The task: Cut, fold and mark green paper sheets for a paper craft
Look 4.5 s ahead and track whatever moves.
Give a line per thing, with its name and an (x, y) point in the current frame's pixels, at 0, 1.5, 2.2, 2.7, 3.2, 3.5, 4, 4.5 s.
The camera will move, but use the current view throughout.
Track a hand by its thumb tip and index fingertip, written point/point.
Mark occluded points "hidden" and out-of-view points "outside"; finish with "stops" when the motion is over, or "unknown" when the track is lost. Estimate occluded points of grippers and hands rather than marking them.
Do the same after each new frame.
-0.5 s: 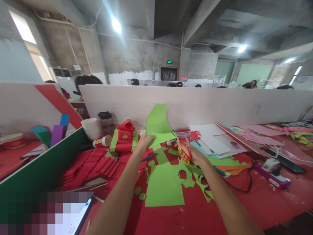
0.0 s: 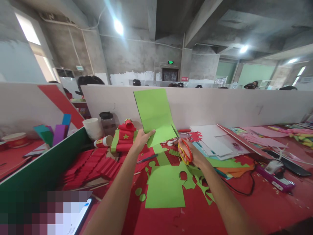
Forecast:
green paper sheet: (156, 118) (158, 116) (158, 117) (159, 117) (160, 117) (160, 117) (163, 117) (165, 117)
left hand: (156, 131)/(156, 130) (158, 131)/(157, 129) (158, 131)/(157, 129) (159, 131)/(158, 129) (160, 131)/(158, 129) (160, 132)/(158, 131) (163, 132)/(161, 131) (164, 133)/(160, 133)

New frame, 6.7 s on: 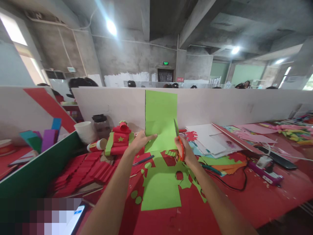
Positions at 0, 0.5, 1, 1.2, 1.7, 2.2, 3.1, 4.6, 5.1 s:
green paper sheet: (161, 121) (162, 121) (163, 122) (163, 122) (164, 123) (164, 124) (157, 121) (155, 133) (162, 140)
left hand: (159, 136)/(157, 138) (160, 137)/(159, 137) (160, 137)/(158, 137) (160, 136)/(159, 137) (161, 137)/(159, 139) (161, 138)/(160, 138) (156, 136)/(155, 137) (152, 141)/(149, 140) (158, 144)/(158, 143)
right hand: (173, 138)/(175, 143) (173, 138)/(175, 143) (175, 137)/(177, 142) (174, 137)/(176, 141) (173, 139)/(176, 142) (177, 136)/(178, 142) (175, 138)/(176, 144) (180, 136)/(180, 135) (173, 142)/(179, 141)

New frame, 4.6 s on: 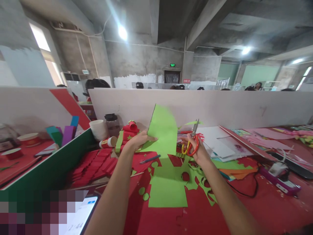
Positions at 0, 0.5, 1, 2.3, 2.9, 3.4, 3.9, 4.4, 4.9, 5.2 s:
green paper sheet: (162, 133) (169, 140) (172, 138) (194, 123) (183, 122) (148, 113) (159, 119) (161, 118) (169, 122) (170, 122)
scissors with red and yellow handles: (191, 141) (190, 144) hidden (211, 138) (197, 140) (177, 155) (181, 155) (181, 156) (180, 151) (182, 150)
thin green paper strip: (190, 123) (192, 128) hidden (221, 125) (203, 125) (155, 135) hidden hidden hidden hidden
left hand: (160, 140)/(157, 139) (166, 144)/(165, 143) (169, 146)/(168, 144) (185, 134)/(184, 134) (172, 129)/(171, 130) (136, 120)/(135, 122) (145, 121)/(142, 124) (145, 122)/(144, 121) (154, 124)/(152, 122) (155, 124)/(153, 121)
right hand: (187, 137)/(187, 136) (180, 142)/(186, 142) unknown

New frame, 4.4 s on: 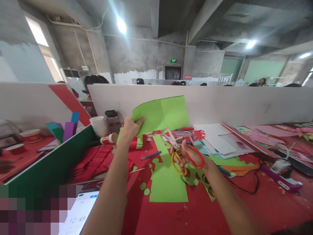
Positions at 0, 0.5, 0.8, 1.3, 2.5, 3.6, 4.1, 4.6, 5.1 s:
green paper sheet: (161, 114) (170, 119) stops
scissors with red and yellow handles: (182, 152) (181, 147) (183, 147) (183, 147) (182, 146) (183, 146) (183, 145) stops
left hand: (146, 119)/(144, 117) (154, 120)/(153, 118) (156, 120)/(154, 117) stops
right hand: (182, 141)/(174, 154) (180, 139)/(173, 145) (180, 138)/(175, 144) (179, 139)/(174, 145) (177, 139)/(174, 145) (178, 139)/(178, 145) (178, 139)/(179, 144) (176, 142)/(179, 140) (178, 140)/(179, 136)

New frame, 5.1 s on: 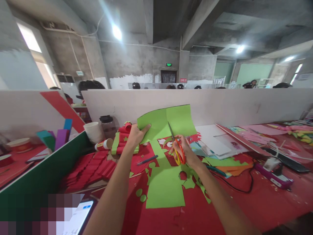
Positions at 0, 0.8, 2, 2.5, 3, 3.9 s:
right hand: (173, 143)/(174, 139) (175, 143)/(173, 141) (172, 145)/(172, 145) (171, 145)/(173, 146) stops

